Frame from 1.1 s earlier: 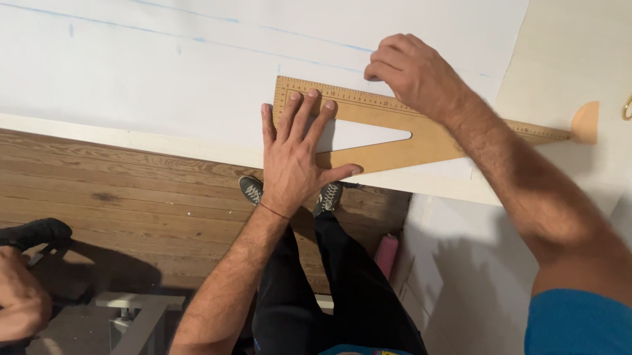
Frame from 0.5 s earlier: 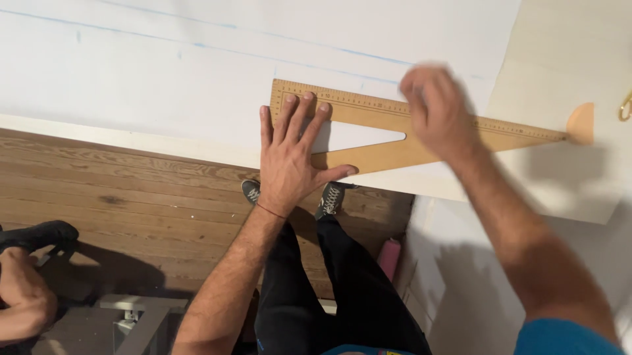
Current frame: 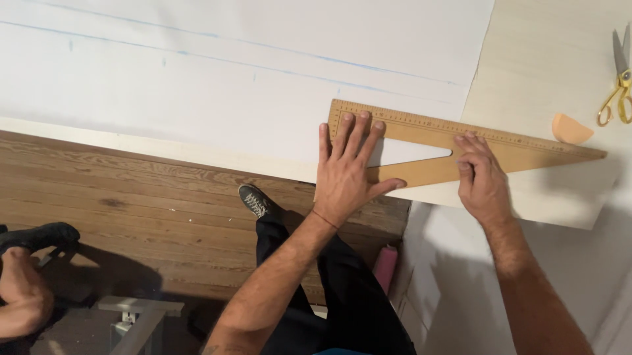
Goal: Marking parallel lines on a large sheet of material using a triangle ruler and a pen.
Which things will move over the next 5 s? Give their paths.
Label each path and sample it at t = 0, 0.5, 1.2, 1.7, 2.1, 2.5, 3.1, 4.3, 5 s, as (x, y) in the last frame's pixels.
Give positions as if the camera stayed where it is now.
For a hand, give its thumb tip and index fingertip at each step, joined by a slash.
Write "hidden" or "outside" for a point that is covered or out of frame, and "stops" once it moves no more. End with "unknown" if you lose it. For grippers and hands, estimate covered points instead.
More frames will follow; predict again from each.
tan wooden triangle ruler: (439, 137) (440, 136) (432, 135) (432, 135) (434, 133) (440, 137) (371, 153) outside outside
small blue tailor's chalk: hidden hidden (418, 110) (420, 103) (420, 110) hidden hidden outside outside
left hand: (407, 185)/(382, 122) (410, 184)/(384, 121) (411, 181)/(383, 120) (409, 181)/(381, 120) (411, 180)/(384, 120) (407, 189)/(383, 125) (273, 186)/(264, 187) outside outside
right hand: (458, 159)/(460, 159) (463, 157)/(464, 158) (419, 112)/(414, 108) (427, 97)/(418, 100) (430, 108)/(415, 106) (471, 117)/(471, 111) (467, 167)/(472, 157) outside outside

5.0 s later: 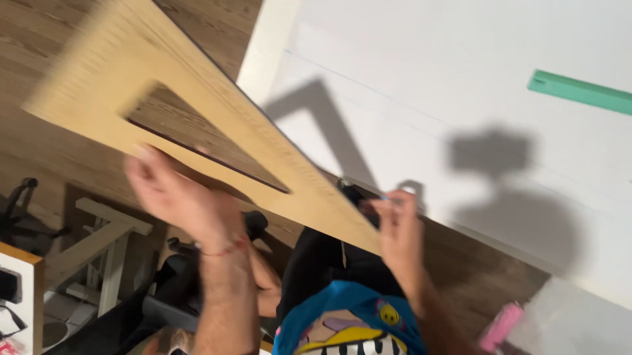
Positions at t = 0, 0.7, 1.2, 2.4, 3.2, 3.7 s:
tan wooden triangle ruler: (276, 163) (363, 145) (364, 143) (290, 116) (295, 161) (295, 160)
small blue tailor's chalk: (394, 201) (425, 188) (446, 180) (366, 203) hidden hidden
left hand: (144, 155)/(131, 148) (292, 171)/(292, 172) (292, 170)/(292, 174) (168, 74)/(164, 74) (267, 151)/(317, 124) (259, 129)/(317, 110)
right hand: (383, 205)/(387, 199) (464, 168)/(455, 164) (447, 181)/(446, 179) (363, 200)/(364, 197) (285, 240)/(287, 240) (282, 240)/(285, 241)

